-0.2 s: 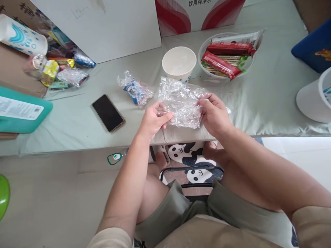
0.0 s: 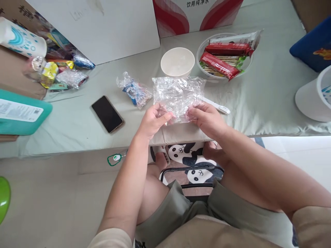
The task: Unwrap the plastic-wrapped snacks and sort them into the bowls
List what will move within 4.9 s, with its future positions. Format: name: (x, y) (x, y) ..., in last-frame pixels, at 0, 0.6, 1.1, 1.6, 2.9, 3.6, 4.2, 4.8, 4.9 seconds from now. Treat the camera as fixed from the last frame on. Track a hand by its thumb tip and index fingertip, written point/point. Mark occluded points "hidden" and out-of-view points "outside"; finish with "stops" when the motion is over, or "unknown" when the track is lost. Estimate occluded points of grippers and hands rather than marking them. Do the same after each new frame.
clear plastic wrap sheet: (178, 100) (176, 108) (178, 117) (184, 128) (175, 57) (176, 72) stops
clear plastic snack wrapping film: (134, 91) (134, 91) (134, 91) (134, 91) (134, 91) (134, 91) (107, 93) (164, 116) (173, 111)
blue cookie packet: (131, 93) (131, 93) (131, 93) (131, 93) (131, 93) (131, 93) (132, 91) (166, 118) (172, 116)
left hand: (173, 111)/(165, 110) (165, 113)/(164, 109) (158, 106)/(162, 113) (173, 123)/(173, 102) (162, 108)/(158, 101) (136, 106)/(133, 105) (118, 107)/(115, 109) (164, 104)/(162, 102) (167, 97)/(169, 99)
right hand: (187, 108)/(189, 109) (189, 111)/(186, 103) (197, 105)/(195, 114) (188, 124)/(189, 119) (182, 72)/(181, 71) (152, 50)/(156, 53) (138, 103)/(131, 77) (181, 120)/(182, 104) (182, 118)/(184, 108)

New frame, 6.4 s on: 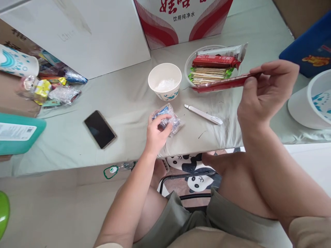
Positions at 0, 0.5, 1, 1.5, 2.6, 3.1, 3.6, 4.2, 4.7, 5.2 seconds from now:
clear plastic snack wrapping film: (169, 120) (169, 119) (170, 120) (173, 120) (171, 130) (168, 130) (165, 129) (172, 130) (170, 145) (163, 154)
blue cookie packet: (164, 114) (165, 114) (166, 116) (167, 116) (172, 132) (173, 131) (169, 129) (174, 128) (172, 140) (169, 142)
long red snack packet: (225, 83) (231, 77) (223, 88) stops
white utility knife: (204, 114) (204, 114) (204, 114) (185, 119) (189, 121) stops
left hand: (172, 124)/(170, 118) (171, 123)/(171, 118) (171, 123)/(171, 118) (176, 123)/(160, 105) (154, 115)/(153, 119) (137, 117)/(134, 126) (144, 120)/(138, 120) (145, 137)/(136, 136) (158, 152)/(157, 149) (160, 128)/(158, 111)
right hand: (249, 82)/(249, 71) (266, 70)/(259, 70) (214, 104)/(209, 100) (185, 124)/(185, 125) (189, 131)/(181, 130) (207, 128)/(203, 131) (191, 128)/(189, 127) (189, 138)/(187, 124) (190, 150)/(194, 150) (170, 145)/(168, 130)

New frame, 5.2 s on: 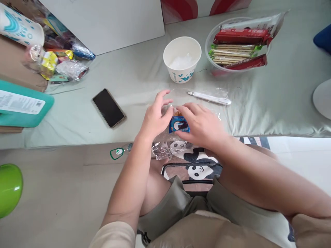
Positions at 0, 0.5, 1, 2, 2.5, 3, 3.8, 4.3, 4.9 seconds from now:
clear plastic snack wrapping film: (173, 134) (173, 129) (193, 120) (190, 121) (178, 113) (186, 104) (186, 107) (183, 94) (170, 109)
blue cookie packet: (179, 125) (183, 121) (260, 63) (214, 30) stops
pink round-cracker packet: (177, 112) (180, 111) (232, 87) (240, 44) stops
left hand: (171, 108)/(171, 90) (171, 106)/(173, 92) (181, 105)/(180, 95) (173, 106)/(168, 92) (151, 94)/(145, 94) (151, 97)/(152, 96) (132, 84)/(146, 101) (153, 99)/(142, 83) (151, 95)/(148, 98)
right hand: (181, 126)/(179, 111) (188, 125)/(184, 114) (229, 84)/(257, 58) (206, 100)/(200, 101) (209, 104)/(213, 95) (219, 95)/(224, 94) (241, 73)/(224, 97) (223, 91)/(235, 71) (210, 106)/(212, 86)

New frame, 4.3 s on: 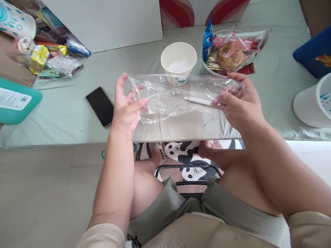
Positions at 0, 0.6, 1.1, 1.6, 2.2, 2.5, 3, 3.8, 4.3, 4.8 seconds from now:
clear plastic snack wrapping film: (178, 96) (166, 110) (171, 114) (189, 110) (189, 107) (189, 107) (191, 107) (178, 112) (176, 117) (187, 123)
left hand: (149, 100)/(139, 84) (148, 96)/(145, 99) (134, 85)/(143, 91) (164, 104)/(166, 105) (174, 106)/(165, 100) (174, 116)/(168, 119) (179, 120)/(176, 121) (169, 112)/(169, 107) (173, 113)/(172, 102) (167, 112)/(172, 110)
right hand: (216, 96)/(227, 78) (204, 109)/(206, 91) (172, 117)/(183, 114) (187, 105)/(199, 108) (191, 102)/(202, 106) (191, 99)/(203, 105) (194, 97)/(204, 102) (186, 110)/(191, 107) (189, 111)/(181, 99) (198, 105)/(195, 104)

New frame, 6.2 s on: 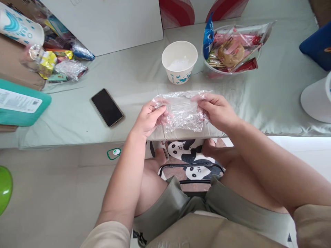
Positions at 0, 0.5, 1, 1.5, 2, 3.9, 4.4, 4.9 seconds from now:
clear plastic snack wrapping film: (182, 112) (177, 124) (181, 109) (182, 112) (183, 102) hidden hidden hidden
white paper bowl with teal print: (179, 62) (179, 62) (179, 62) (179, 62) (179, 62) outside outside outside
clear plastic bowl of snacks: (231, 52) (231, 52) (231, 52) (231, 52) (231, 52) (264, 39) (285, 25) outside
left hand: (169, 108)/(167, 104) (170, 118)/(168, 110) (183, 111)/(181, 108) (184, 114)/(182, 109) (177, 93)/(178, 99) (222, 30)/(216, 10) (237, 31)/(238, 32) (284, 25)/(274, 25)
right hand: (194, 103)/(189, 103) (191, 107)/(188, 107) (184, 111)/(183, 107) (184, 113)/(187, 100) (189, 103)/(184, 103) (263, 65)/(282, 60) (274, 58)/(292, 53) (293, 52)/(288, 50)

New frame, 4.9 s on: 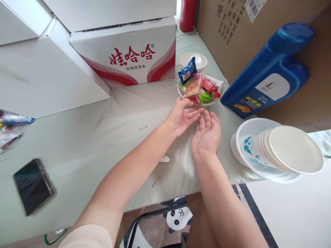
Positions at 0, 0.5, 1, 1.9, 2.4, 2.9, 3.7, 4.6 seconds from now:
clear plastic bowl of snacks: (200, 90) (202, 61) (169, 67) hidden hidden hidden hidden hidden
bunch of plastic-wrapped snacks: (7, 138) (7, 138) (7, 138) (7, 138) (1, 140) (8, 161) (8, 187) (40, 176)
left hand: (195, 104)/(192, 99) (189, 74)/(193, 72) (123, 146)/(128, 142) outside outside outside outside (19, 191)/outside
right hand: (212, 120)/(210, 114) (210, 118)/(205, 112) (118, 150)/(117, 147) outside outside outside outside outside/(5, 183)

